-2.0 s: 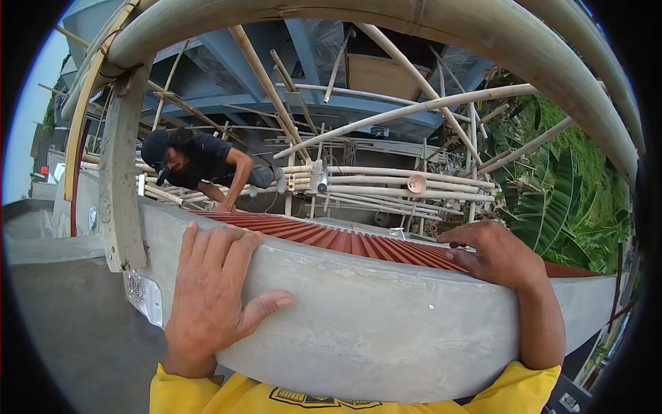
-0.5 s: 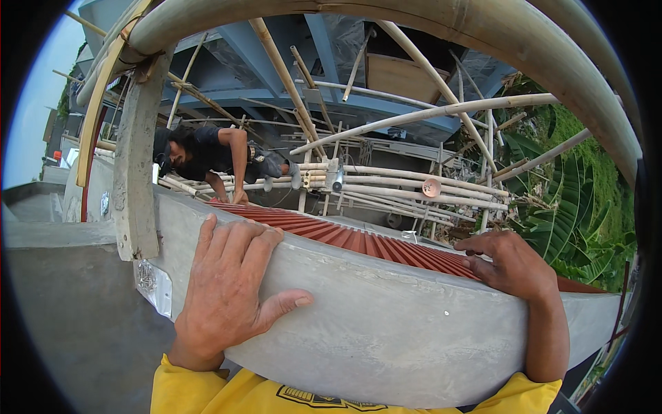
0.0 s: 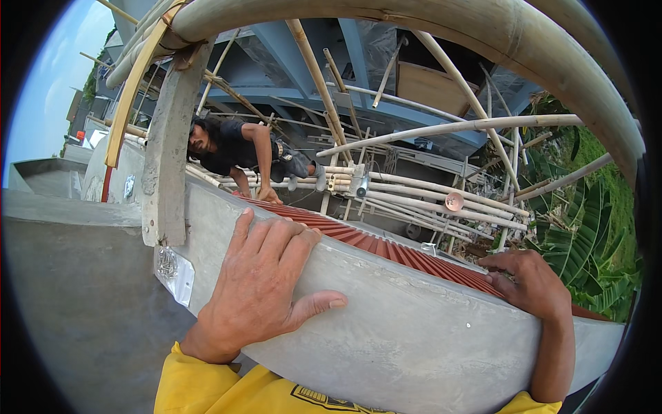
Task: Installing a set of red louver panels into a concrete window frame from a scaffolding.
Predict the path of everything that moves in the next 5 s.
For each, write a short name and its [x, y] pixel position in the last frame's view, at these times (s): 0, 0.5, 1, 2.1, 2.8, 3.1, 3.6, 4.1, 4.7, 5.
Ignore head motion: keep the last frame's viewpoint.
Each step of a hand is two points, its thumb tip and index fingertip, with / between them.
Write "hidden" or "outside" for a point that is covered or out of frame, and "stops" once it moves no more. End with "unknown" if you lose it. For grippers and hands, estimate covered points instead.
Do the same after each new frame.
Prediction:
left hand: [349, 307]/[311, 236] [349, 309]/[309, 236] [349, 309]/[306, 236] [340, 302]/[306, 235] [345, 297]/[306, 236] [338, 276]/[307, 233] [334, 255]/[310, 224] [342, 160]/[310, 166] [291, 117]/[279, 151] [280, 114]/[281, 146]

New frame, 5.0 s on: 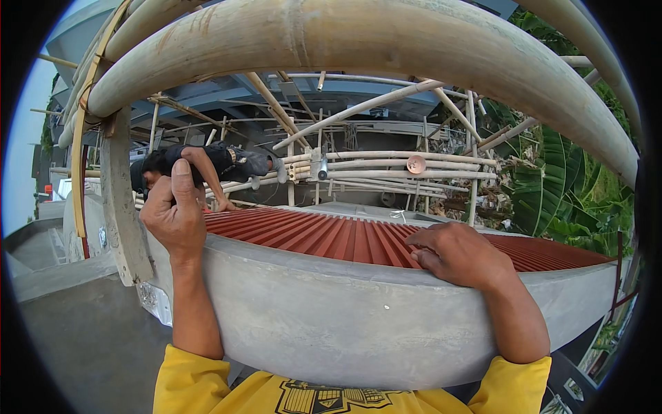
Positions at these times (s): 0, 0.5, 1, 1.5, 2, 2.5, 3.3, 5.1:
left hand: [182, 164]/[196, 184] [173, 170]/[192, 184] [162, 178]/[186, 202] [146, 187]/[178, 209] [135, 199]/[173, 217] [124, 208]/[165, 220] [128, 205]/[167, 219] [126, 211]/[162, 220]

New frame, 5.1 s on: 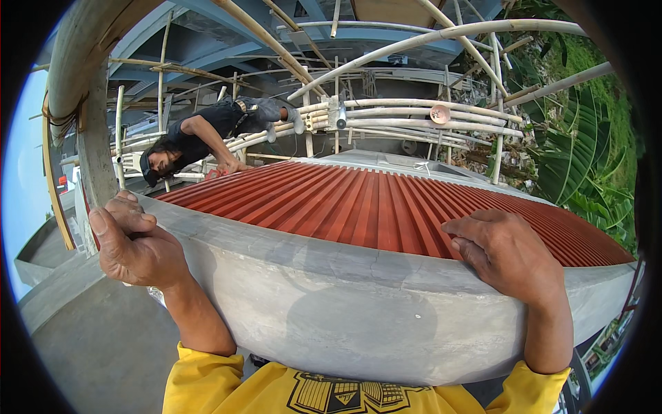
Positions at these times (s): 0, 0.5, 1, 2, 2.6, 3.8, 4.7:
left hand: [93, 224]/[138, 221] [94, 220]/[141, 217] [92, 215]/[140, 218] stops

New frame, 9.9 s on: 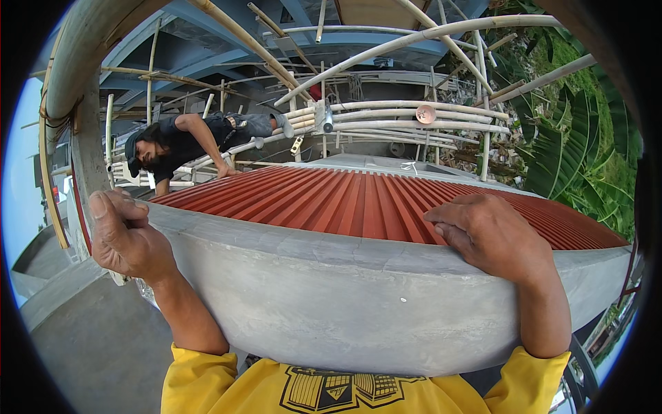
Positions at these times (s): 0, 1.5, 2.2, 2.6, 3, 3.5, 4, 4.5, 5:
left hand: [90, 202]/[132, 209] [249, 187]/[225, 202] [247, 185]/[222, 205] [247, 187]/[222, 205] [249, 191]/[223, 207] outside/[286, 298] outside/[316, 328] outside/[320, 325] [331, 394]/[306, 314]

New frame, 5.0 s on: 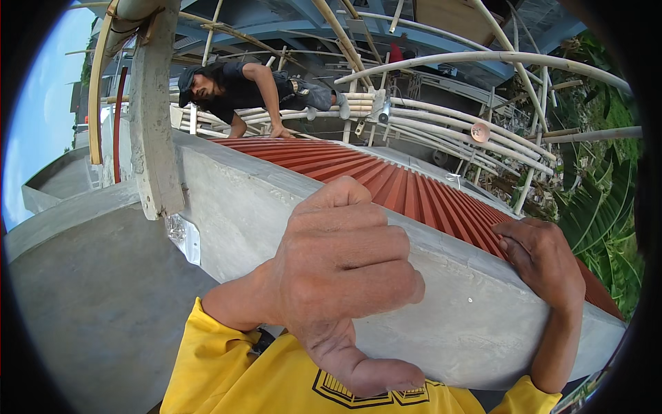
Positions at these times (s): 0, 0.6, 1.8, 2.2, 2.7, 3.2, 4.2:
left hand: [426, 380]/[412, 291] [429, 245]/[393, 223] [438, 285]/[406, 268] [437, 283]/[403, 269] [436, 283]/[401, 269] [434, 282]/[397, 269] [443, 282]/[398, 273]

